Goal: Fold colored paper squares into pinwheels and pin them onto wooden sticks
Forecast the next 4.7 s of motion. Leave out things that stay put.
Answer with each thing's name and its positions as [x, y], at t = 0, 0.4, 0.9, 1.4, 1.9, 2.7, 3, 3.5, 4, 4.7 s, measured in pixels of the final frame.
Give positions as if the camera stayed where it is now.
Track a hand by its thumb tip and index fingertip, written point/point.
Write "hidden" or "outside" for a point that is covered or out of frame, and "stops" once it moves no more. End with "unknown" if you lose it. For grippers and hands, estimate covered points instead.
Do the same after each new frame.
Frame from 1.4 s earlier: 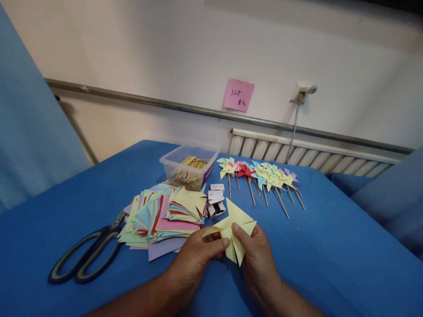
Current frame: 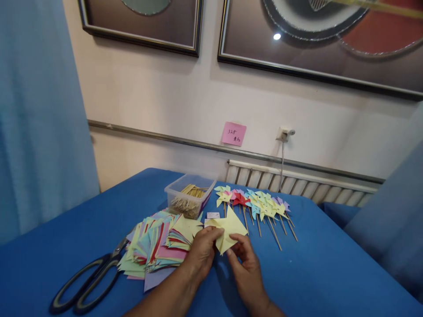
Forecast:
pale yellow paper pinwheel: [227, 229] [230, 232] [231, 233] [234, 237] [236, 237] [236, 245] [235, 252] [241, 242] [238, 243] [226, 230]
left hand: [224, 230]/[221, 233] [227, 233]/[224, 235] [229, 235]/[224, 237] [236, 240]/[233, 240] [236, 240]/[232, 244] [235, 247]/[232, 248] [235, 254]/[229, 253] [241, 244]/[242, 239] [239, 241]/[241, 240] [226, 229]/[227, 224]
right hand: [230, 250]/[232, 238] [236, 246]/[232, 241] [232, 248]/[232, 249] [237, 242]/[237, 248] [238, 241]/[237, 248] [243, 238]/[244, 229] [236, 248]/[238, 235] [244, 237]/[249, 232] [244, 238]/[246, 233] [242, 246]/[244, 225]

